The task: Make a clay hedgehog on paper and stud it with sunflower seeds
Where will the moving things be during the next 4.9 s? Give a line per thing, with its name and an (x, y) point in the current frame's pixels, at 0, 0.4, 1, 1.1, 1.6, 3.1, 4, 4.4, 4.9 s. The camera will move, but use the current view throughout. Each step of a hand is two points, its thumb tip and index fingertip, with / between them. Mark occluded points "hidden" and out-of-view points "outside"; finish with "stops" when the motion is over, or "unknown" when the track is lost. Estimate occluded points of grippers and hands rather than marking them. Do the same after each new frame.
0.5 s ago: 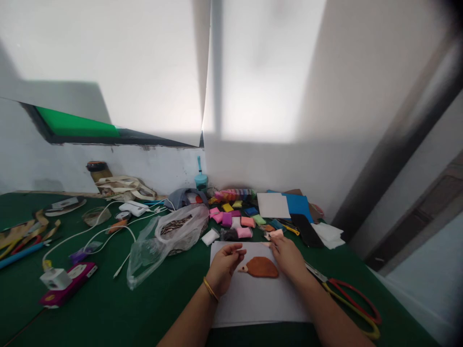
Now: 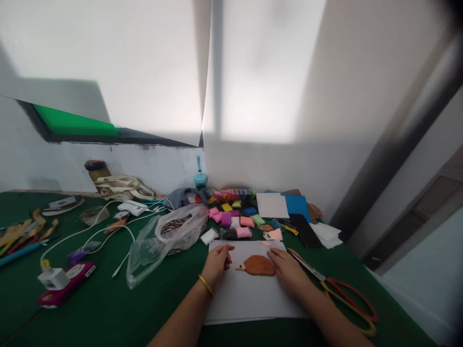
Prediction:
left hand: (229, 244)/(233, 249) (232, 249)/(232, 252) (226, 264)/(235, 261) (227, 267)/(237, 264) (227, 267)/(238, 262) (237, 269)/(236, 267) (234, 271)/(233, 265) (238, 267)/(237, 269) (241, 265)/(239, 267)

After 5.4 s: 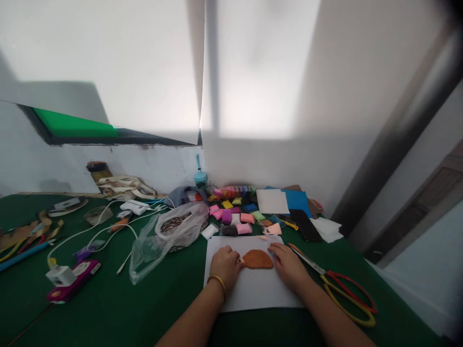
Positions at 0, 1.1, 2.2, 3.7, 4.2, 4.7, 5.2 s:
left hand: (242, 262)/(240, 260) (242, 251)/(243, 252) (252, 265)/(252, 267) stops
right hand: (277, 257)/(268, 250) (266, 254)/(259, 242) (255, 270)/(249, 268) (248, 271)/(246, 267) (253, 267)/(251, 268) (253, 265)/(248, 264) (253, 265)/(249, 264)

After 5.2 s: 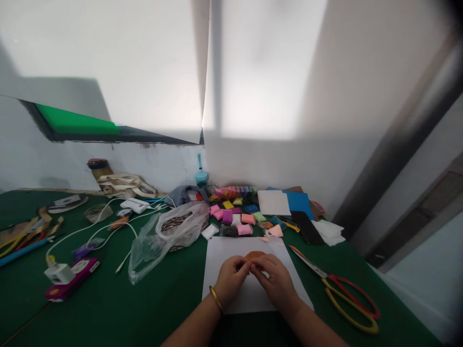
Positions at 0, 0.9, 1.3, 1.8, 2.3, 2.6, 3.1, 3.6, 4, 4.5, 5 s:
left hand: (252, 263)/(252, 269) (252, 264)/(252, 267) (252, 264)/(251, 267) (250, 263)/(252, 265) (252, 264)/(252, 266) (251, 264)/(251, 265) (249, 261)/(248, 264) (251, 263)/(248, 262) stops

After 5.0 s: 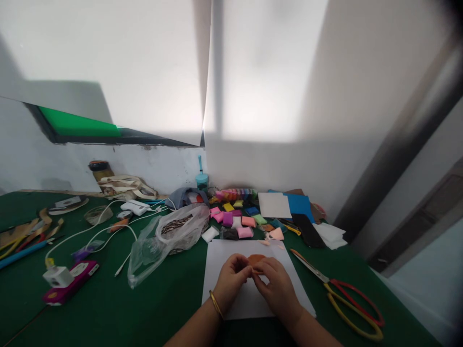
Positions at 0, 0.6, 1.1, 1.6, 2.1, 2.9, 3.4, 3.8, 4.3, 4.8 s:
small peach clay piece: (252, 270) (255, 276) (255, 275) (256, 274) (255, 274) (256, 276) stops
left hand: (254, 268)/(248, 264) (254, 279)/(258, 281) (253, 273)/(255, 272) (255, 270)/(251, 259) (238, 258)/(240, 258) (244, 278)/(256, 275) (244, 278)/(255, 273) (241, 277)/(253, 275) (241, 277)/(252, 276) (244, 282)/(258, 274)
right hand: (255, 272)/(253, 272) (276, 253)/(271, 252) (268, 262)/(263, 259) (259, 276)/(256, 274) (260, 277)/(260, 279) (258, 276)/(259, 280) (262, 278)/(259, 278) (262, 286)/(256, 284) (262, 286)/(257, 288) (263, 284)/(257, 284)

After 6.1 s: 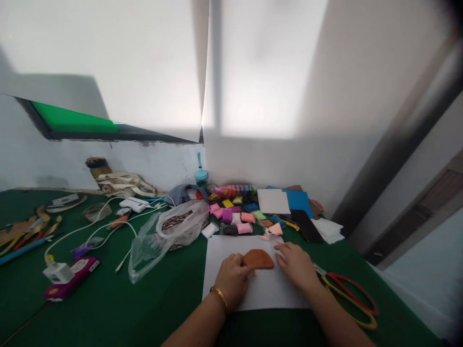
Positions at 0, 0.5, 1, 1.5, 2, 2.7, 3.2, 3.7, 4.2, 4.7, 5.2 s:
small peach clay piece: (266, 238) (270, 244) (257, 258) (257, 260) (260, 264) (276, 236) (254, 254) (263, 254) (262, 262) (256, 266) (257, 264)
left hand: (246, 274)/(257, 269) (243, 261)/(247, 252) (258, 257)/(258, 262) (256, 258)/(257, 262) (261, 265)/(260, 271) (235, 244)/(235, 249) (243, 248)/(243, 259) (244, 251)/(249, 255) (248, 255)/(253, 269) (258, 261)/(258, 270) (257, 261)/(258, 267)
right hand: (278, 254)/(273, 248) (272, 248)/(270, 247) (258, 263)/(256, 260) (261, 261)/(257, 262) (265, 267)/(263, 267) (277, 237)/(275, 238) (257, 261)/(251, 252) (266, 252)/(264, 262) (266, 262)/(260, 267) (257, 269)/(255, 269) (260, 268)/(254, 260)

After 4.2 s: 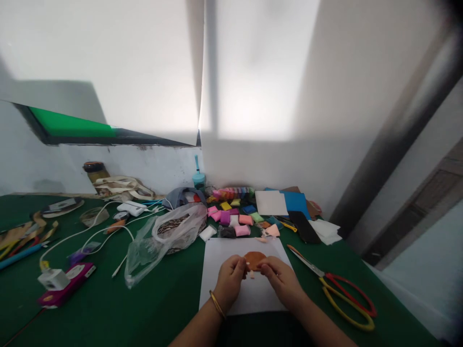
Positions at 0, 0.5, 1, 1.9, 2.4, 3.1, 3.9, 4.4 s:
left hand: (245, 258)/(251, 272) (255, 263)/(255, 273) (255, 264)/(256, 270) (254, 263)/(258, 273) (255, 266)/(259, 271) (254, 263)/(254, 271) stops
right hand: (263, 265)/(257, 270) (254, 271)/(252, 272) (257, 270)/(251, 262) (255, 273)/(250, 262) (254, 273)/(250, 260) (257, 272)/(253, 264) (257, 271)/(256, 272) (258, 266)/(259, 272)

